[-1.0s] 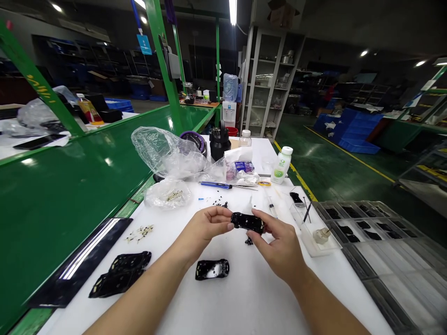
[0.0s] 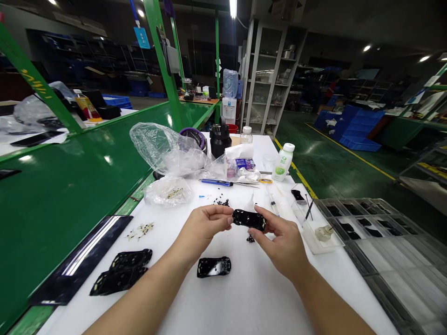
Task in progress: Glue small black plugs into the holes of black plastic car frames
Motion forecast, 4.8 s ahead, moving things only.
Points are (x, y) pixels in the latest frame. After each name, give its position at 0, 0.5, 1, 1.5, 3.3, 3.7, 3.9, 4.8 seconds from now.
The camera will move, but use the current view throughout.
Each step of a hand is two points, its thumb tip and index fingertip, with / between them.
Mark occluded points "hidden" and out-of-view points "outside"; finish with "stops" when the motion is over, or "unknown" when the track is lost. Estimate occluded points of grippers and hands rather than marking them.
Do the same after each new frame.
black plastic car frame: (249, 220) (250, 219) (243, 227) (242, 228) (404, 257) (406, 260) (406, 260) (273, 253)
left hand: (235, 218)/(232, 213) (223, 201)/(224, 200) (242, 239)/(245, 214) (241, 238)/(244, 221) unknown
right hand: (252, 229)/(254, 207) (253, 229)/(254, 207) (249, 238)/(245, 214) (248, 239)/(246, 222) (436, 283)/(420, 251) (436, 285)/(422, 255) (429, 287)/(415, 256) (283, 269)/(282, 242)

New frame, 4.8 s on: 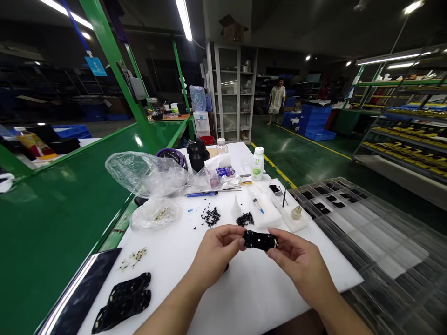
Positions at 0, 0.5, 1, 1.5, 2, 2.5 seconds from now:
left hand: (247, 239)/(247, 235) (246, 236)/(245, 232) (242, 237)/(241, 230) (241, 240)/(244, 232) (242, 239)/(243, 232) (238, 237)/(239, 230)

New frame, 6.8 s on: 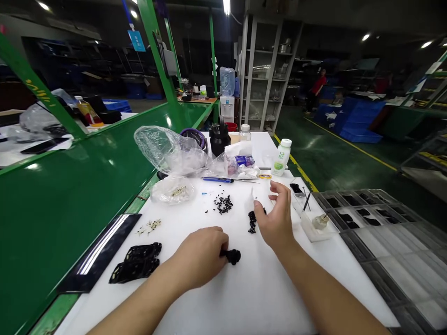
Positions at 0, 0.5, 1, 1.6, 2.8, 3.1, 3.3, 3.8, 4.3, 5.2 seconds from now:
black plastic car frame: (230, 256) (234, 237) (233, 241) (234, 242) (235, 248) (235, 248) (235, 248) (234, 245) (227, 220) (243, 211)
white glue squeeze bottle: (250, 202) (262, 193) (280, 221) (276, 220) (275, 219) (274, 218) (274, 218) (273, 190) (247, 202) (245, 197)
left hand: (221, 256)/(221, 259) (242, 231)/(240, 220) (242, 235)/(242, 225) (242, 237)/(242, 227) (243, 244)/(245, 230) (242, 245)/(245, 229) (242, 245)/(245, 229) (241, 239)/(240, 236) (231, 215)/(224, 217) (217, 209)/(217, 213)
right hand: (257, 203)/(269, 183) (257, 193)/(256, 182) (271, 225)/(266, 217) (265, 219)/(262, 217) (265, 220)/(261, 217) (264, 219)/(260, 217) (264, 219)/(260, 217) (267, 190)/(265, 183) (247, 207)/(249, 196) (248, 207)/(249, 207)

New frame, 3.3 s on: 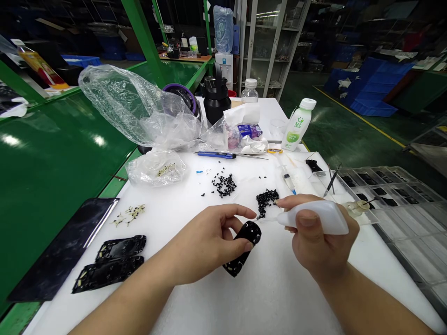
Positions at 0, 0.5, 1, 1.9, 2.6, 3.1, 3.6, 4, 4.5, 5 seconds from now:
black plastic car frame: (242, 248) (240, 241) (229, 211) (253, 199) (255, 204) (261, 202) (262, 201) (264, 199) stops
white glue squeeze bottle: (314, 218) (300, 169) (254, 184) (258, 181) stops
small black plug: hidden hidden hidden hidden (218, 189) (213, 188) (217, 192) (231, 198) (222, 200) (229, 197)
left hand: (251, 243)/(253, 219) (249, 234)/(246, 227) (235, 203)/(224, 205) (214, 192)/(215, 196) (218, 194)/(217, 187) (213, 189)/(216, 188) (221, 196)/(218, 186) (233, 197)/(232, 198) (225, 201)/(225, 195) (231, 198)/(228, 190)
right hand: (291, 214)/(282, 210) (289, 168)/(283, 158) (254, 190)/(256, 176) (261, 194)/(260, 192) (262, 200)/(258, 197) (266, 198)/(262, 196) (269, 196)/(265, 194) stops

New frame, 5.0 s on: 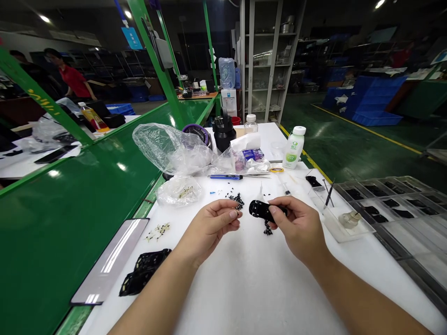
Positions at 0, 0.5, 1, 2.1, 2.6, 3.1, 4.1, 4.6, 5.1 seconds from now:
black plastic car frame: (265, 210) (264, 212) (264, 213) (260, 217) (260, 214) (260, 214) (266, 217) (265, 219) (264, 222)
left hand: (240, 211)/(238, 206) (241, 212)/(240, 211) (243, 214)/(239, 207) (247, 214)/(242, 210) (245, 211)/(240, 208) (245, 211)/(240, 207) (250, 219)/(243, 206) (252, 223)/(248, 214) (252, 224)/(250, 219)
right hand: (269, 207)/(268, 205) (269, 211)/(267, 208) (269, 212)/(268, 208) (265, 218)/(261, 216) (265, 214)/(262, 211) (265, 214)/(262, 211) (271, 213)/(265, 209) (267, 214)/(264, 210) (266, 217)/(262, 212)

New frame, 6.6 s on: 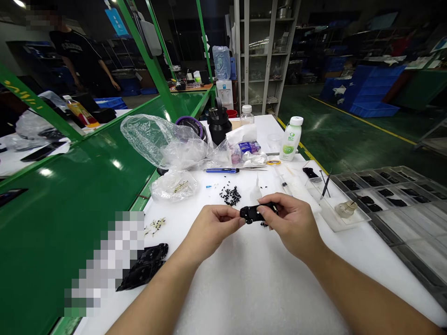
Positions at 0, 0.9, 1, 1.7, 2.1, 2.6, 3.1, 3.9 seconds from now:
black plastic car frame: (258, 213) (254, 218) (254, 218) (249, 214) (250, 212) (249, 208) stops
thin needle applicator: (353, 205) (353, 205) (353, 205) (353, 205) (353, 205) (354, 203) (321, 215) (245, 244)
left hand: (247, 219)/(243, 227) (240, 227)/(236, 226) (240, 227)/(236, 227) (234, 225)/(228, 225) (233, 224)/(222, 223) (237, 220)/(223, 222) (237, 222)/(224, 223) (236, 222)/(226, 224)
right hand: (259, 209)/(257, 204) (256, 214)/(254, 210) (257, 214)/(254, 210) (255, 213)/(251, 203) (284, 201)/(280, 187) (351, 201)/(352, 198) unknown

